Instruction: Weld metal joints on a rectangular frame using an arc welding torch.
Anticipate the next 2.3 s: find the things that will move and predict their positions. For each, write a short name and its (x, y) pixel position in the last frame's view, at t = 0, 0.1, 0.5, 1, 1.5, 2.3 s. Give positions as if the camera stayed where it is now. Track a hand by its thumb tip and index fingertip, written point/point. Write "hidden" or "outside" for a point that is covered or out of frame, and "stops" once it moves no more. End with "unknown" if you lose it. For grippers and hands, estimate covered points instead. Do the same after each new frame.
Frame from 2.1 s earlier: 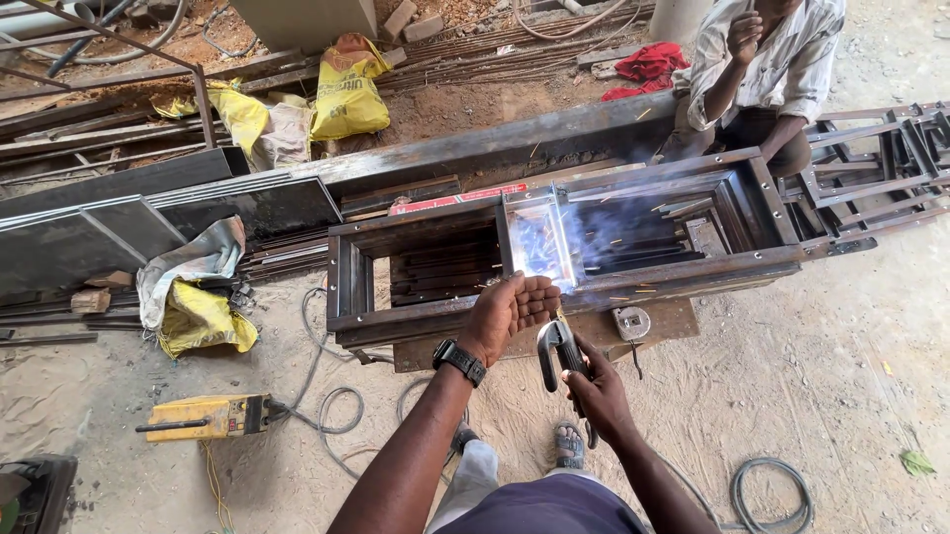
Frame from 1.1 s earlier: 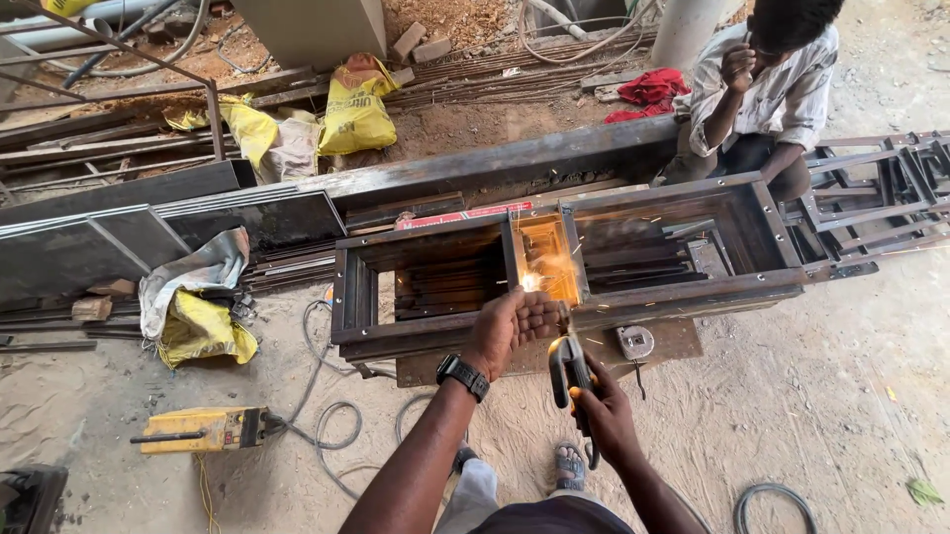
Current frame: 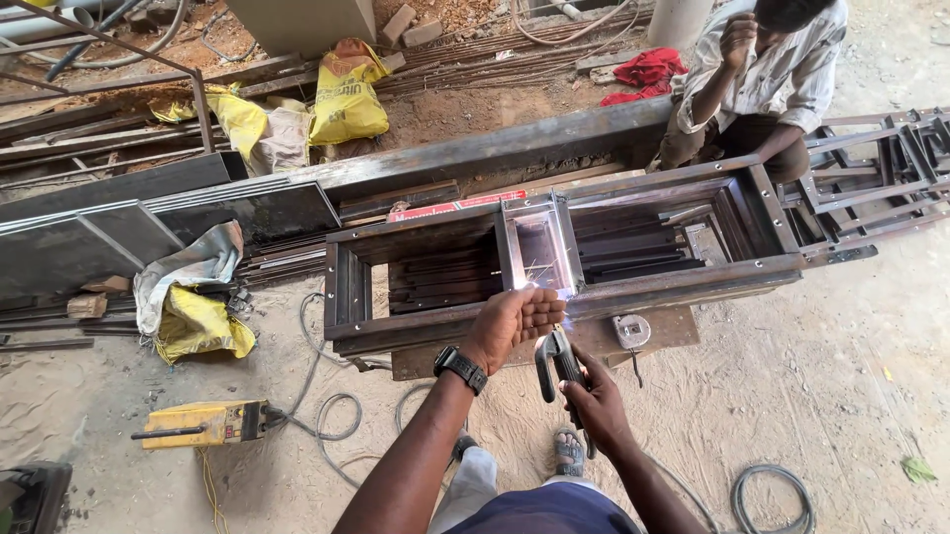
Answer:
welding electrode holder: (558, 363) (559, 364) (565, 368) (594, 341) (506, 296) (509, 235)
left hand: (524, 282)/(555, 296) (525, 286)/(554, 297) (526, 288)/(556, 299) (508, 276)/(541, 286) (396, 340)/(426, 341) (409, 386)/(432, 390)
right hand: (566, 386)/(576, 346) (568, 387)/(575, 345) (574, 386)/(577, 347) (596, 376)/(597, 345) (524, 340)/(537, 294) (513, 260)/(529, 230)

